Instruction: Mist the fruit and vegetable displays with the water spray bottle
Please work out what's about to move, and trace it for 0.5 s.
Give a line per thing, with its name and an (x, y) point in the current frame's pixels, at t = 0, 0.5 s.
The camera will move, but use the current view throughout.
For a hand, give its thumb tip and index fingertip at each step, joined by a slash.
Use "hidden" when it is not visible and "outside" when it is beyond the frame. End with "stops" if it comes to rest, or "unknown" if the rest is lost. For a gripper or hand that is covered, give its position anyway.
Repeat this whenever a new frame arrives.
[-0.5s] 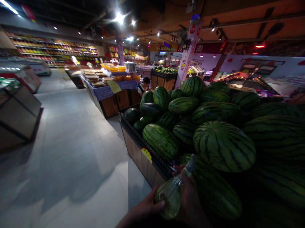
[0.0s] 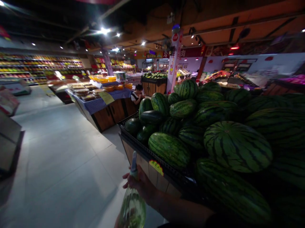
clear yellowish spray bottle: (132, 203) (165, 163)
right hand: (128, 177)/(132, 174) (173, 145)/(169, 144)

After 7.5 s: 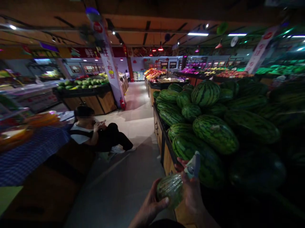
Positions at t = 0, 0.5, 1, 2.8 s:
clear yellowish spray bottle: (175, 187) (170, 151) (146, 123) (150, 97)
left hand: (167, 199)/(166, 180) (159, 154)/(168, 151) (140, 124)/(145, 125) unknown
right hand: (181, 170)/(183, 162) (179, 140)/(184, 140) (149, 112)/(153, 113) (153, 94)/(156, 95)

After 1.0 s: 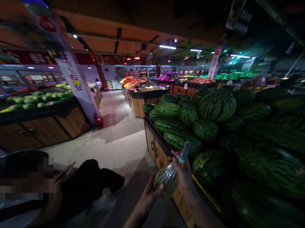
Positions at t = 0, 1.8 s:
clear yellowish spray bottle: (170, 175) (146, 115)
right hand: (173, 156)/(176, 153) (149, 110)/(152, 111)

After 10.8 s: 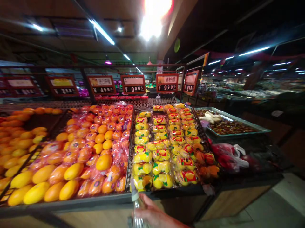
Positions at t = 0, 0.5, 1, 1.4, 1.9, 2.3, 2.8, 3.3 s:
clear yellowish spray bottle: (139, 214) (162, 207) (199, 207) (206, 201) (170, 196) (153, 193) (183, 178) (206, 173)
right hand: (136, 216)/(132, 197) (161, 200)/(157, 192) (204, 188)/(197, 188) (210, 181)/(204, 179) (165, 175)/(163, 170) (146, 177)/(145, 168) (183, 160)/(182, 162) (207, 154)/(202, 155)

